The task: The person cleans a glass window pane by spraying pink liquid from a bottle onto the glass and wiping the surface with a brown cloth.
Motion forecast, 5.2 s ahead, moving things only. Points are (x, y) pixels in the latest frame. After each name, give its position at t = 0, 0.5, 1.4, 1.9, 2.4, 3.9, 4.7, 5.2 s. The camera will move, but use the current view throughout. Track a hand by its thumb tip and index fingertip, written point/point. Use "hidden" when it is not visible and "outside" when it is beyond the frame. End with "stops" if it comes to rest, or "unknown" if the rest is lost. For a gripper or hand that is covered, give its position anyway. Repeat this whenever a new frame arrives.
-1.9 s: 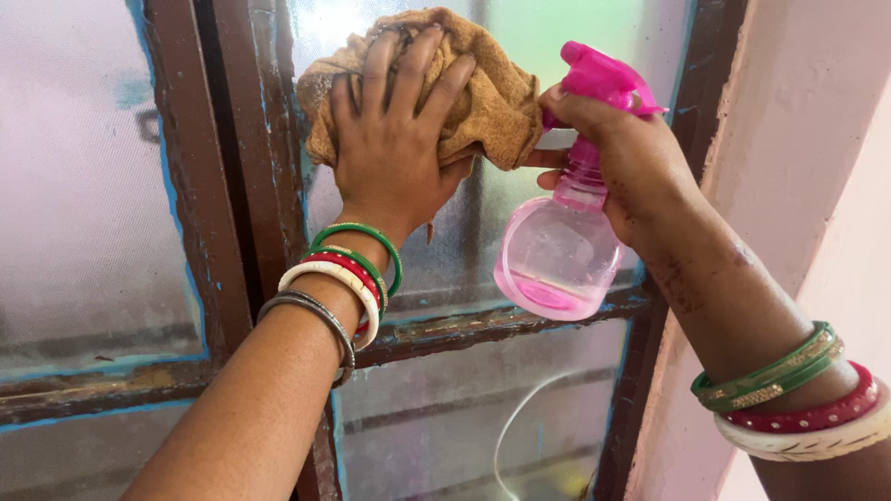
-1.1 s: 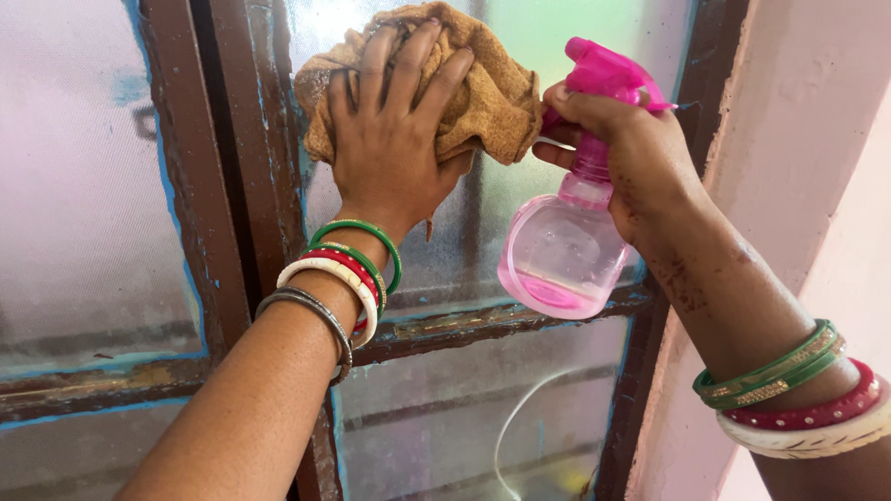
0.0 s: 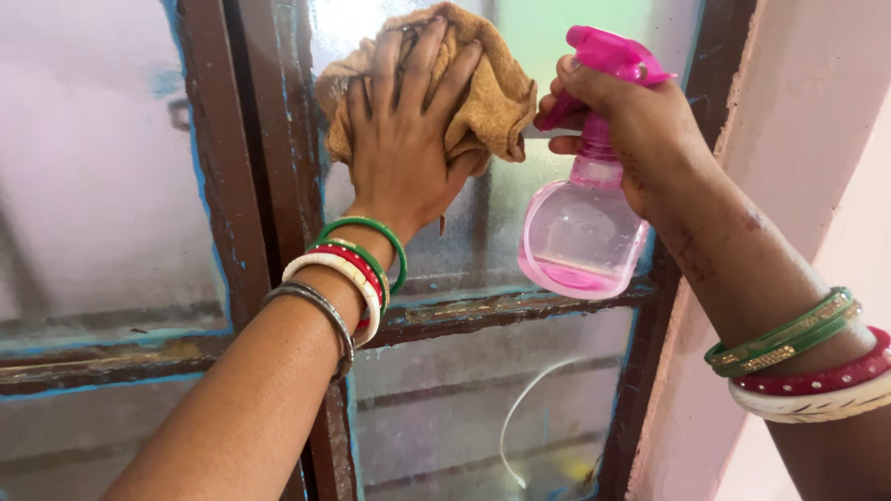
brown cloth: (429, 86) (429, 66) (510, 107) (515, 84) (494, 50) (461, 77) (558, 66) (533, 94)
pink spray bottle: (593, 186) (606, 189) (650, 196) (656, 178) (645, 180) (635, 181) (677, 173) (677, 172)
left hand: (486, 155)/(477, 45) (498, 75)/outside (564, 162)/(564, 66) (547, 126)/(558, 19) (540, 100)/outside (495, 140)/(489, 14) (586, 112)/(597, 3) (560, 147)/(579, 38)
right hand: (570, 68)/(569, 40) (582, 66)/(571, 93) (622, 82)/(611, 72) (640, 57)/(624, 54) (631, 58)/(619, 82) (617, 57)/(602, 95) (688, 46)/(656, 65) (678, 43)/(654, 77)

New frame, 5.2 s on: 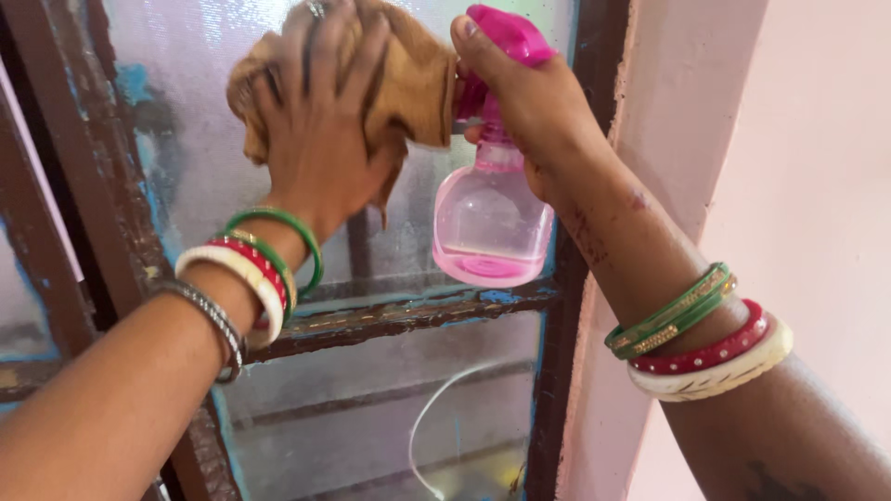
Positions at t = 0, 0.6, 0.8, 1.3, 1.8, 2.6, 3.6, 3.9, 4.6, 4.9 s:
brown cloth: (345, 84) (326, 90) (378, 92) (370, 89) (333, 74) (368, 95) (413, 36) (486, 119) (473, 119) (389, 86)
pink spray bottle: (497, 170) (528, 207) (528, 200) (538, 212) (532, 208) (546, 183) (602, 216) (614, 213) (597, 217) (560, 215)
left hand: (398, 143)/(379, 20) (389, 146)/(362, 26) (437, 128)/(407, 22) (414, 123)/(395, 40) (389, 105)/(368, 59) (410, 170)/(398, 65) (458, 74)/(438, 3) (522, 180)/(527, 94) (498, 183)/(513, 100) (432, 141)/(428, 40)
right hand: (462, 23)/(462, 63) (495, 87)/(504, 66) (510, 89)/(523, 43) (522, 96)/(518, 103) (511, 97)/(509, 102) (515, 73)/(514, 52) (578, 109)/(572, 119) (597, 100)/(590, 101) (576, 102)/(566, 115) (537, 100)/(530, 111)

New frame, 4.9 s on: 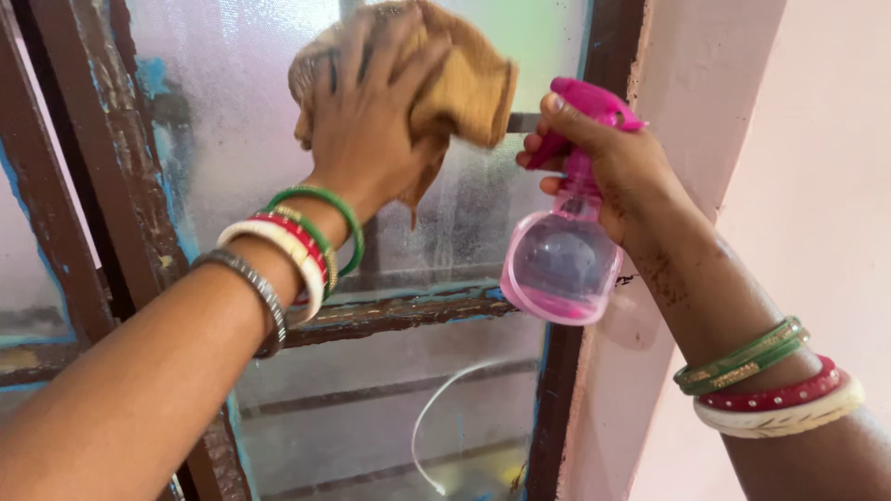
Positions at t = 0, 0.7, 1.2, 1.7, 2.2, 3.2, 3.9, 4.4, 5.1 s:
brown cloth: (406, 86) (312, 78) (282, 95) (356, 141) (331, 152) (185, 37) (199, 44) (151, 2) (217, 76)
pink spray bottle: (574, 217) (506, 200) (487, 201) (505, 219) (477, 214) (370, 194) (389, 198) (389, 183) (390, 193)
left hand: (448, 141)/(446, 41) (378, 129)/(347, 11) (351, 155)/(320, 25) (400, 209)/(399, 100) (384, 225)/(377, 115) (273, 87)/outside (262, 93)/(237, 0) (259, 63)/outside (288, 131)/(258, 9)
right hand: (553, 102)/(546, 113) (466, 66)/(469, 88) (435, 74)/(440, 90) (459, 99)/(463, 94) (435, 95)/(449, 76) (305, 61)/(336, 40) (336, 71)/(361, 81) (337, 55)/(363, 38) (341, 68)/(351, 62)

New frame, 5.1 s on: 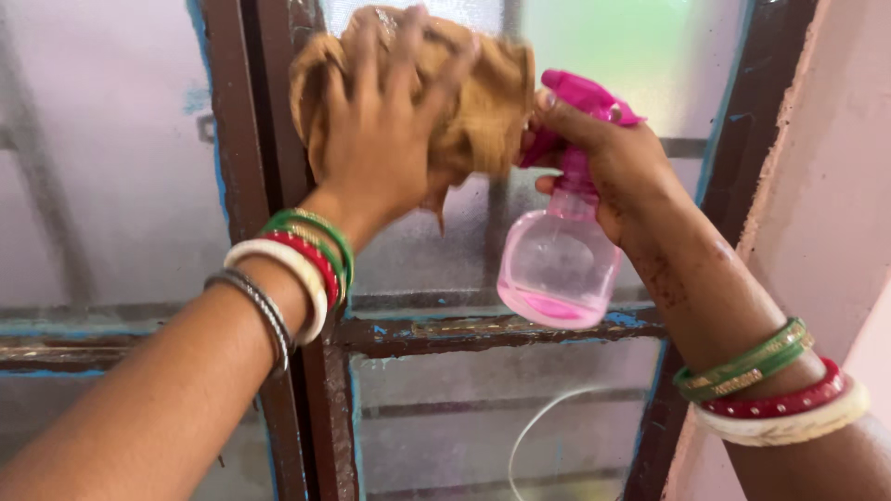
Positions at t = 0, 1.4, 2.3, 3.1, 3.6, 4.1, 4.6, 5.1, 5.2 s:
brown cloth: (415, 104) (387, 68) (389, 146) (389, 72) (418, 133) (438, 100) (435, 103) (407, 1) (447, 21)
pink spray bottle: (569, 216) (561, 229) (557, 217) (579, 222) (588, 232) (592, 222) (586, 233) (593, 205) (598, 175)
left hand: (460, 153)/(469, 46) (447, 85)/outside (439, 164)/(423, 63) (458, 84)/outside (432, 156)/(473, 71) (482, 144)/(491, 38) (477, 149)/(490, 37) (471, 24)/outside (501, 60)/outside
right hand: (547, 99)/(541, 92) (525, 116)/(523, 125) (497, 110)/(500, 125) (547, 112)/(547, 96) (560, 124)/(562, 109) (567, 108)/(571, 88) (561, 128)/(554, 133) (571, 89)/(565, 83) (582, 51)/(589, 23)

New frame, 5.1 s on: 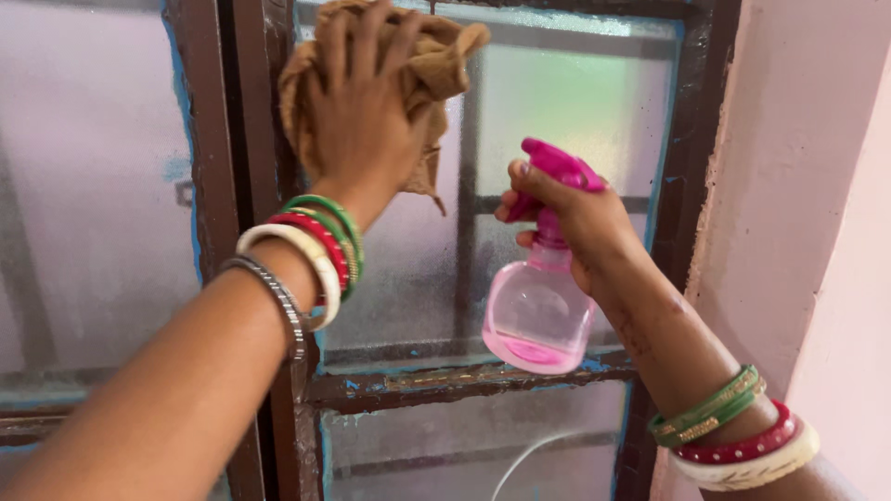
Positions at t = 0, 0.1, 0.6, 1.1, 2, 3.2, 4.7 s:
brown cloth: (376, 92) (412, 107) (404, 105) (410, 99) (424, 140) (473, 147) (509, 139)
pink spray bottle: (547, 267) (549, 241) (564, 248) (590, 243) (591, 226) (644, 230) (678, 229)
left hand: (433, 110)/(417, 17) (461, 139)/(449, 47) (459, 124)/(449, 29) (454, 117)/(460, 37) (475, 189)/(486, 90) (507, 163)/(546, 101) (574, 209)/(589, 137)
right hand: (521, 169)/(517, 160) (527, 139)/(534, 113) (530, 140)/(525, 146) (561, 139)/(555, 139) (559, 111)/(551, 134) (611, 112)/(602, 134) (656, 104)/(636, 131)

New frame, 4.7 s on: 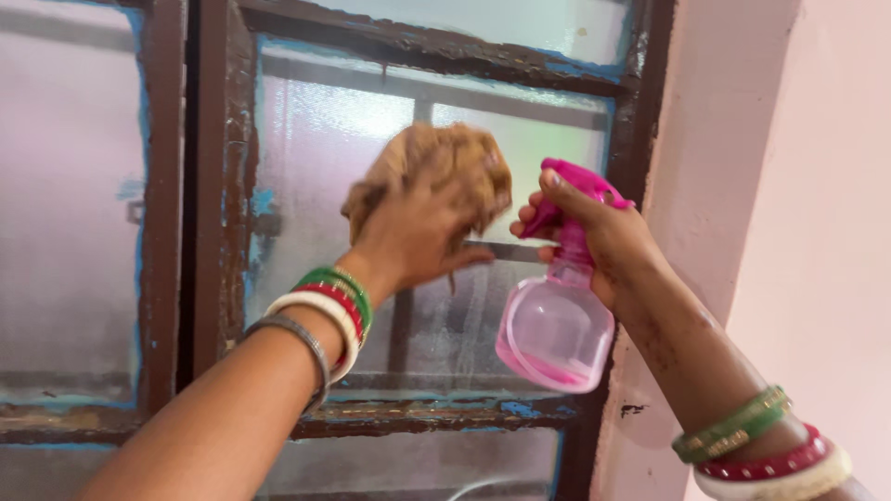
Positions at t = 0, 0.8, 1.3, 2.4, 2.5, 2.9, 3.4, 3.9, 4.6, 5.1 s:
brown cloth: (432, 189) (397, 181) (411, 204) (393, 179) (389, 173) (395, 189) (388, 192) (430, 198) (467, 192) (486, 208)
pink spray bottle: (567, 284) (518, 281) (528, 278) (550, 269) (546, 275) (555, 255) (530, 246) (575, 261) (603, 280) (622, 274)
left hand: (488, 258)/(504, 194) (446, 208)/(464, 164) (453, 235)/(476, 189) (439, 201)/(435, 143) (438, 203)/(436, 140) (460, 228)/(471, 158) (440, 205)/(438, 147) (477, 213)/(477, 159) (510, 211)/(517, 160) (536, 229)/(535, 179)
right hand: (547, 172)/(536, 193) (495, 171)/(495, 179) (505, 174)/(503, 183) (527, 165)/(520, 178) (521, 173)/(516, 182) (533, 153)/(528, 176) (502, 150)/(500, 155) (551, 168)/(547, 170) (587, 181)/(576, 187) (609, 172)/(597, 183)

